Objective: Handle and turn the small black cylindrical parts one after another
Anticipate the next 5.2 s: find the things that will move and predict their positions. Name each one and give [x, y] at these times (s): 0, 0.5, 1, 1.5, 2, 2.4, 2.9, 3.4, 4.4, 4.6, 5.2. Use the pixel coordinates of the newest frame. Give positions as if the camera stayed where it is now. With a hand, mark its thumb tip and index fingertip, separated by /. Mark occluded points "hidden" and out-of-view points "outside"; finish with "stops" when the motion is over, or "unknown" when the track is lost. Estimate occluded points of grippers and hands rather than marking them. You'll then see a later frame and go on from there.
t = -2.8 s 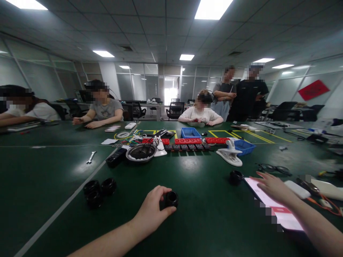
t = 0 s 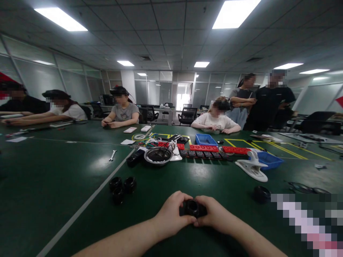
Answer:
right hand: [195, 226]/[195, 212] [196, 226]/[192, 210] [194, 230]/[187, 207] [191, 217]/[190, 206] [189, 219]/[193, 209] [196, 230]/[190, 214] [190, 226]/[188, 206] [189, 220]/[194, 210] [197, 228]/[191, 211] [189, 223]/[193, 209] [187, 221]/[193, 207]

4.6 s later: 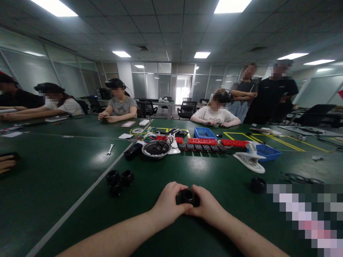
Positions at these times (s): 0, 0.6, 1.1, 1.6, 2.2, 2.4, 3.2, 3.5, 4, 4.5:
left hand: [189, 207]/[188, 191] [187, 205]/[188, 189] [188, 206]/[188, 192] [189, 208]/[191, 193] [189, 209]/[190, 193] [190, 212]/[189, 194] [188, 209]/[186, 193] [189, 211]/[189, 194] [188, 207]/[185, 193] [189, 214]/[190, 197]
right hand: [185, 212]/[190, 199] [184, 211]/[189, 198] [187, 215]/[191, 201] [193, 214]/[188, 202] [192, 217]/[186, 200] [189, 215]/[191, 202] [185, 210]/[191, 201] [191, 215]/[184, 199] [184, 210]/[191, 201] [192, 220]/[191, 204]

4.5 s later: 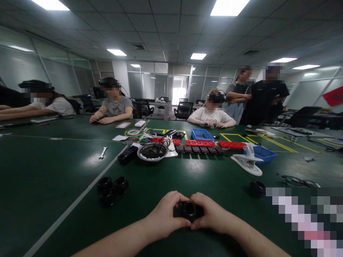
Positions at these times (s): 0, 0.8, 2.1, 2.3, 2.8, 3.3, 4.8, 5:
black cylindrical threaded body: [188, 213] [188, 213] [189, 213] [189, 214] [189, 212] [187, 208] [180, 204] [185, 214]
black ring-shaped cap nut: [189, 208] [189, 209] [190, 208] [190, 209] [189, 206] [185, 202] [195, 193] [195, 194]
left hand: [189, 226]/[189, 206] [189, 225]/[189, 206] [189, 226]/[190, 207] [189, 227]/[187, 208] [187, 222]/[188, 204] [184, 217]/[184, 202] [184, 215]/[178, 200] [184, 227]/[179, 212]
right hand: [192, 232]/[191, 213] [190, 231]/[191, 213] [193, 233]/[190, 215] [187, 231]/[191, 213] [192, 232]/[186, 212] [183, 220]/[191, 210] [195, 196]/[199, 174] [193, 213]/[193, 201]

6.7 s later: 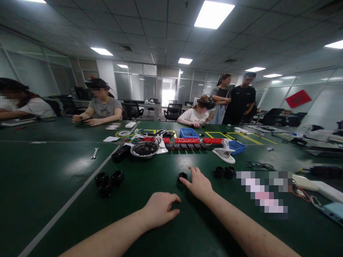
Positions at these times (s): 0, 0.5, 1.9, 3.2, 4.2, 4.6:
black ring-shaped cap nut: [182, 178] [216, 180] [217, 171] stops
black cylindrical fitting with cap: [117, 178] [117, 178] [117, 178] [173, 198] [174, 200] [173, 196]
left hand: [178, 212]/[181, 204] [180, 210]/[182, 202] [127, 166]/[124, 151] [174, 211]/[174, 188] [173, 211]/[175, 193] [172, 205]/[172, 191]
right hand: [182, 177]/[189, 169] [215, 186]/[213, 177] [186, 191]/[183, 184] [181, 211]/[172, 194] [179, 214]/[176, 201] [169, 214]/[171, 194]

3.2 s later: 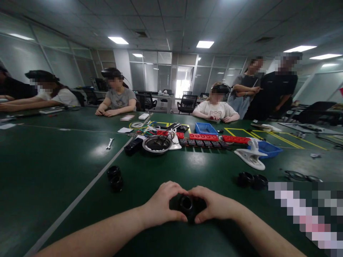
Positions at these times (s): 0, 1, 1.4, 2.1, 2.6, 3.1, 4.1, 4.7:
left hand: [188, 225]/[189, 195] [187, 224]/[190, 202] [186, 215]/[185, 197] [184, 212]/[183, 196] [186, 218]/[186, 200] [186, 225]/[189, 202] [186, 223]/[190, 201] [183, 218]/[191, 197]
right hand: [197, 226]/[186, 201] [193, 227]/[190, 210] [181, 225]/[184, 200] [181, 218]/[186, 199] [185, 222]/[191, 207] [193, 230]/[190, 211] [190, 227]/[186, 208] [192, 223]/[187, 208]

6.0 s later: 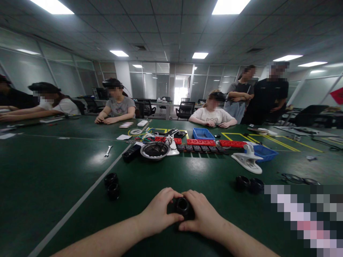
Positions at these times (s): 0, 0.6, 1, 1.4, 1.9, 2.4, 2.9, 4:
black cylindrical fitting with cap: [182, 206] [183, 207] [183, 214] [182, 208] [183, 212] [183, 213] [182, 212] [181, 205]
left hand: [181, 219]/[183, 201] [181, 221]/[181, 203] [180, 230]/[184, 208] [181, 221]/[180, 205] [181, 228]/[182, 208] [180, 232]/[184, 205] [181, 228]/[184, 206] [179, 216]/[183, 200]
right hand: [179, 232]/[181, 203] [178, 226]/[185, 207] [190, 234]/[184, 218] [177, 227]/[183, 208] [182, 232]/[187, 214] [188, 234]/[181, 212] [183, 233]/[186, 214] [179, 229]/[181, 203]

